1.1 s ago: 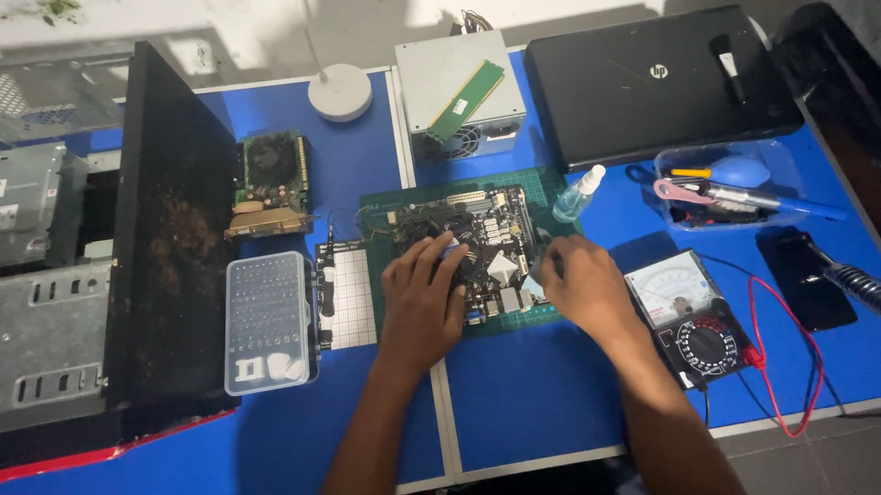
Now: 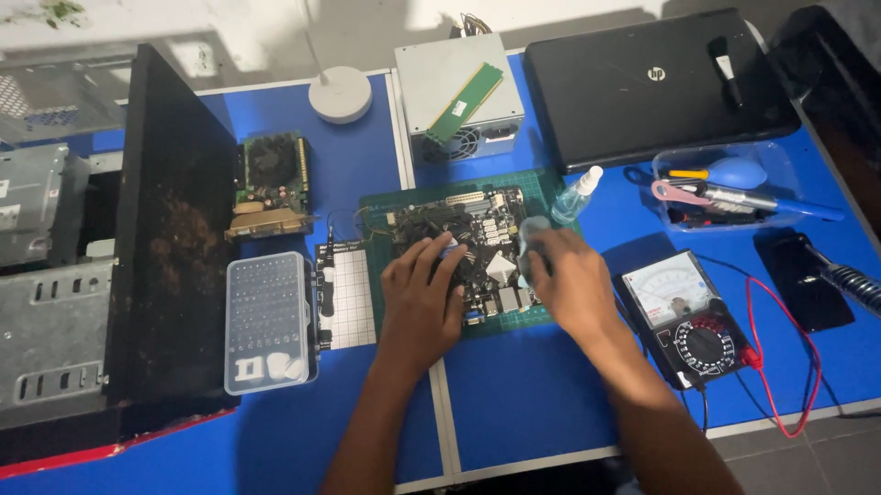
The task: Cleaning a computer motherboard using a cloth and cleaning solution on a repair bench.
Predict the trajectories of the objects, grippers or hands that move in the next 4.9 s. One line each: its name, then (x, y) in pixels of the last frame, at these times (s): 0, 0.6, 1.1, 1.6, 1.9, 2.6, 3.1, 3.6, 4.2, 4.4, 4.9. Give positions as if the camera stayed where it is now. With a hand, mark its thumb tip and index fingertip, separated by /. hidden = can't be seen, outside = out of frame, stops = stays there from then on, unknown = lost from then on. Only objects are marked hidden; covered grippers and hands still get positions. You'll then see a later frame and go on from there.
light blue cleaning cloth: (530, 247) (526, 247) (528, 244) (520, 256) (520, 264) (519, 254) stops
right hand: (532, 255)/(531, 242) (525, 263)/(525, 262) (536, 253)/(527, 242) (530, 257)/(523, 255) (529, 259)/(522, 252) (531, 262)/(521, 249) (524, 259)/(519, 252) (538, 259)/(522, 233) (540, 264)/(524, 246) (537, 260)/(536, 250) (541, 267)/(536, 267)

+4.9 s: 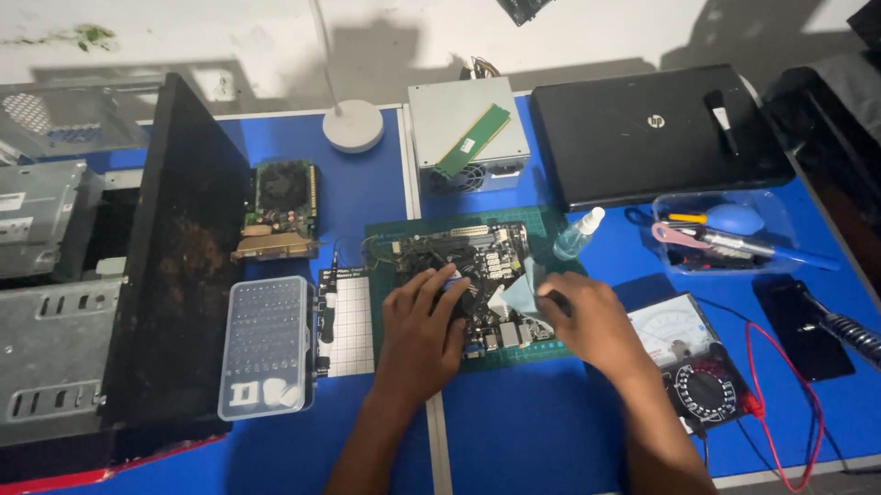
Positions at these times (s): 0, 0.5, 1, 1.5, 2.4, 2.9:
light blue cleaning cloth: (526, 293) (520, 277) (526, 253) (518, 253) (514, 250) (522, 292)
right hand: (542, 303)/(538, 304) (514, 283)/(522, 276) (514, 274)/(515, 251) (517, 266)/(506, 253) (512, 265)/(514, 242) (530, 269)/(548, 307)

